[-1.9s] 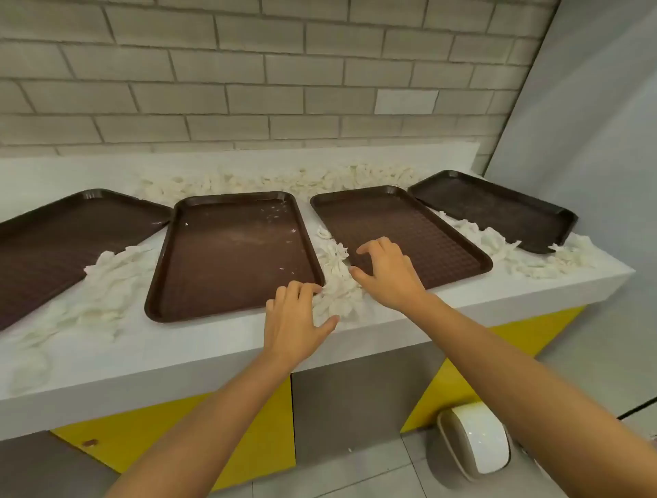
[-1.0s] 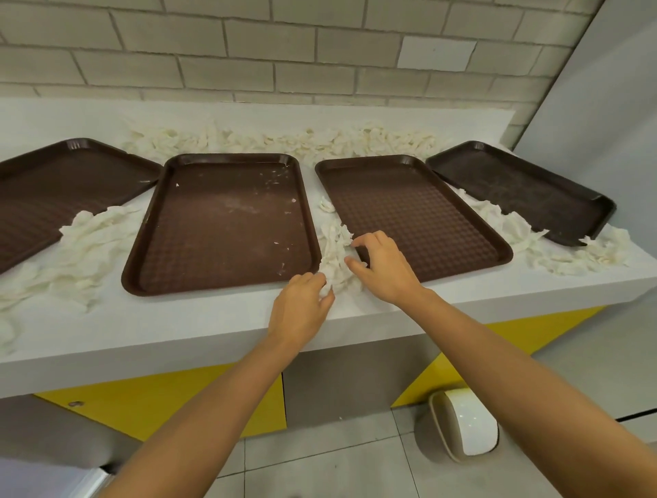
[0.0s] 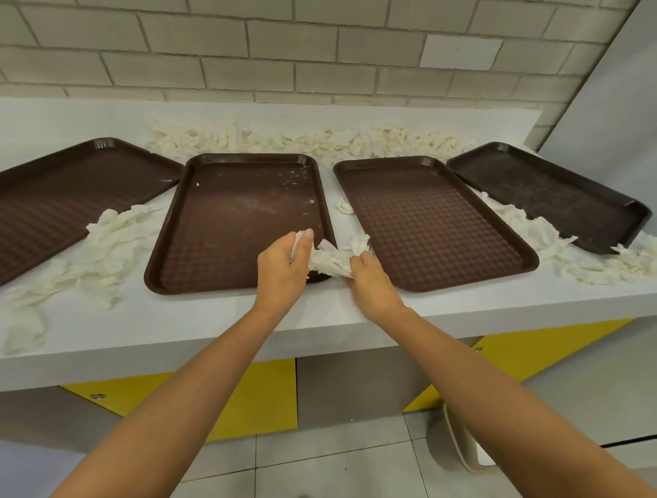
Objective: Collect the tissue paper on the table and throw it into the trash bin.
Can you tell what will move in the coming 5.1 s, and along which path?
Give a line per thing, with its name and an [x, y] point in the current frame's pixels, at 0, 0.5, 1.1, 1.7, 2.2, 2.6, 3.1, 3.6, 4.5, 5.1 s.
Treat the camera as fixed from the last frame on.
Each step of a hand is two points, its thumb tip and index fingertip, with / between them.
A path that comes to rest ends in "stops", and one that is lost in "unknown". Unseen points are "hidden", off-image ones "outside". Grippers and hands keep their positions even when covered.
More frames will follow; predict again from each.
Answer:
bunch of white tissue strips: [332, 257] [335, 249] [368, 238] [453, 279] [606, 392] [626, 407] [590, 421] [549, 453] [495, 454] [479, 446]
white swing lid of trash bin: [483, 455] [483, 455] [483, 455] [483, 455] [483, 455] [483, 455] [483, 455] [483, 455] [490, 416] [492, 410]
white tissue scrap: hidden [342, 292] [340, 442] stops
left hand: [308, 231]/[300, 263] [315, 229]/[299, 237] [343, 222]/[330, 235] [418, 266]/[411, 281] [572, 375]/[574, 394] [594, 388]/[605, 403] [561, 396]/[568, 408] [520, 425]/[536, 432] [482, 443]/[483, 432] [482, 449]/[480, 432]
right hand: [356, 274]/[349, 263] [347, 256]/[356, 250] [376, 241]/[384, 262] [470, 276]/[474, 305] [629, 386]/[654, 413] [629, 398]/outside [593, 410]/[581, 406] [537, 428]/[544, 437] [498, 449]/[495, 441] [482, 433]/[480, 430]

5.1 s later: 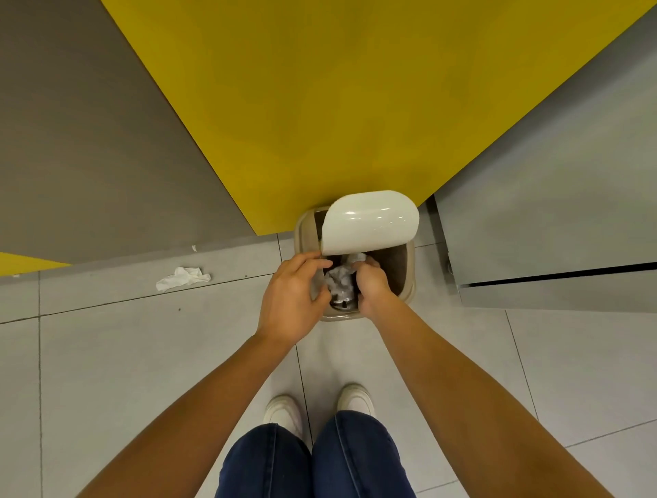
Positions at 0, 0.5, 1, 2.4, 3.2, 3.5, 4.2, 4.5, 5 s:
white swing lid of trash bin: [370, 222] [362, 250] stops
left hand: [324, 287]/[328, 260] [327, 275]/[328, 244] unknown
right hand: [350, 261]/[356, 256] [364, 271]/[368, 259] [554, 17]/[490, 0] unknown

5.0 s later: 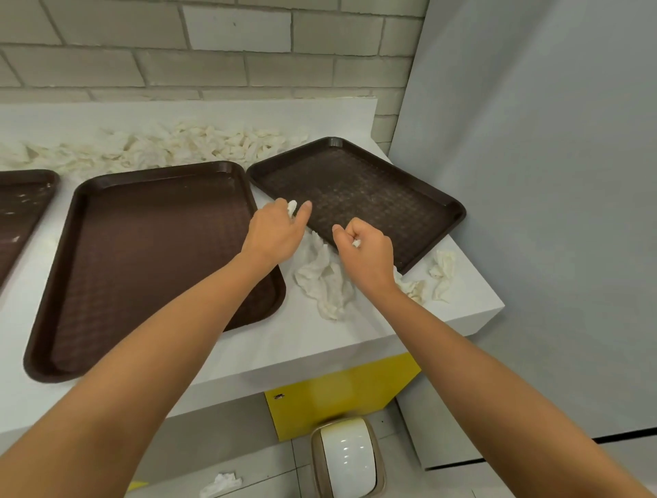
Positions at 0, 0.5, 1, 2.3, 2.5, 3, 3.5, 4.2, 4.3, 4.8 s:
white swing lid of trash bin: [349, 457] [349, 457] [349, 457] [349, 457] [348, 438] [347, 440] [352, 465] stops
twisted white tissue: [356, 243] [355, 294] hidden [363, 479] [360, 469] hidden hidden hidden hidden hidden
small white tissue wad: [292, 208] [299, 273] [313, 412] [347, 481] [348, 476] hidden hidden hidden hidden hidden
left hand: [305, 197]/[292, 220] [306, 258]/[307, 289] [313, 385]/[312, 431] [344, 493]/[347, 486] [351, 494]/[356, 488] [351, 487]/[355, 482] [355, 476]/[350, 456] [359, 427]/[358, 402] [359, 410]/[355, 382] [365, 302]/[344, 267]
right hand: [338, 224]/[347, 248] [336, 281]/[357, 312] [350, 388]/[377, 427] [364, 487]/[360, 477] [354, 479]/[356, 468] [355, 474]/[349, 474] [368, 466]/[361, 468] [382, 397]/[375, 383] [385, 388]/[380, 374] [396, 306]/[419, 272]

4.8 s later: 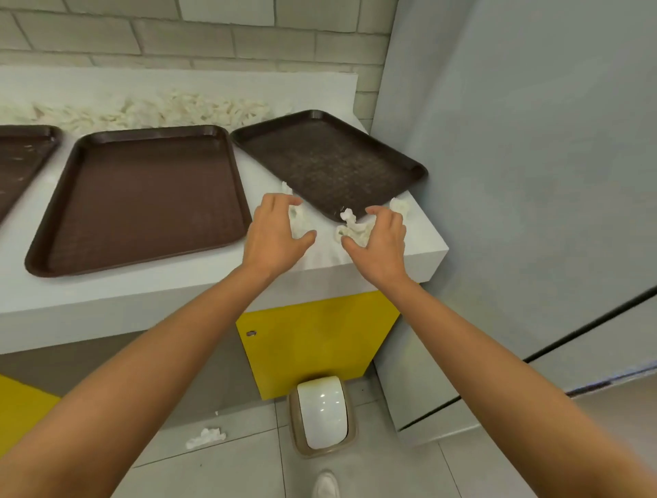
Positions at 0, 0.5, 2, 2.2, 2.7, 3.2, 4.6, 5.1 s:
white swing lid of trash bin: [322, 412] [322, 412] [322, 412] [322, 412] [322, 412] [322, 412] [321, 395] [325, 407]
large crumpled white tissue: [294, 214] [291, 214] [278, 282] [278, 312] [292, 387] [313, 413] hidden hidden
curled white tissue wad: [352, 229] [347, 231] [319, 296] [333, 327] [351, 402] hidden hidden hidden
left hand: [315, 228]/[298, 200] [311, 218]/[292, 188] [285, 255]/[272, 290] [280, 300]/[273, 324] [296, 381]/[293, 384] [315, 412]/[318, 410] [317, 439]/[325, 421] [330, 403]/[326, 388]
right hand: [343, 235]/[367, 209] [332, 235]/[351, 221] [316, 272]/[322, 307] [316, 307]/[325, 341] [340, 389]/[349, 416] [344, 431]/[336, 439] [331, 425]/[326, 424] [345, 391]/[341, 387]

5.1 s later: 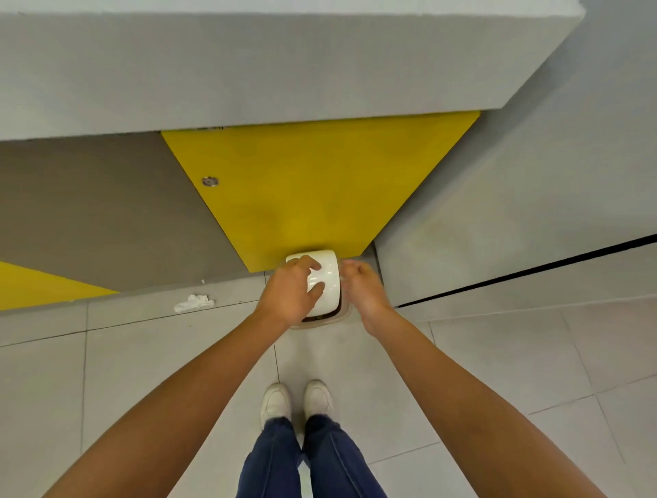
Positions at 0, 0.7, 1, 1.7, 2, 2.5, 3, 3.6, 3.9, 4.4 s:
left hand: [322, 280]/[319, 263] [372, 61]/[348, 24] outside outside outside outside outside outside outside outside
right hand: [343, 267]/[338, 263] outside outside outside outside outside outside outside outside outside

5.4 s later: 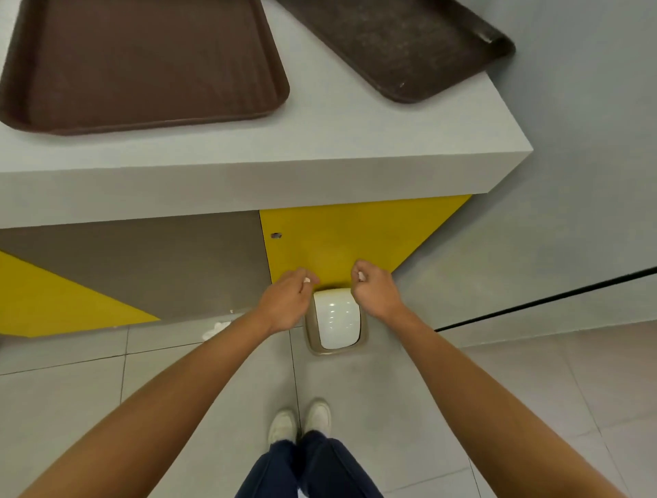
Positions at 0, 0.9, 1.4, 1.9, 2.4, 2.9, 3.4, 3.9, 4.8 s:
white swing lid of trash bin: [337, 318] [337, 318] [337, 302] [339, 312] [339, 312] [339, 312] [339, 312] [339, 312] hidden
narrow crumpled white tissue: [361, 275] [348, 336] hidden hidden hidden hidden hidden hidden hidden
tiny white tissue piece: [306, 280] [336, 334] hidden hidden hidden hidden hidden hidden hidden
left hand: [306, 276]/[317, 276] [333, 337]/[338, 319] [334, 335]/[337, 331] [327, 325]/[335, 315] [327, 280]/[329, 265] [279, 189]/[275, 164] [120, 37]/[113, 9] outside outside
right hand: [359, 285]/[354, 283] [343, 335]/[341, 334] [343, 341]/[345, 326] [343, 326]/[342, 318] [346, 278]/[339, 270] [301, 161]/[288, 154] [170, 28]/[159, 18] outside outside

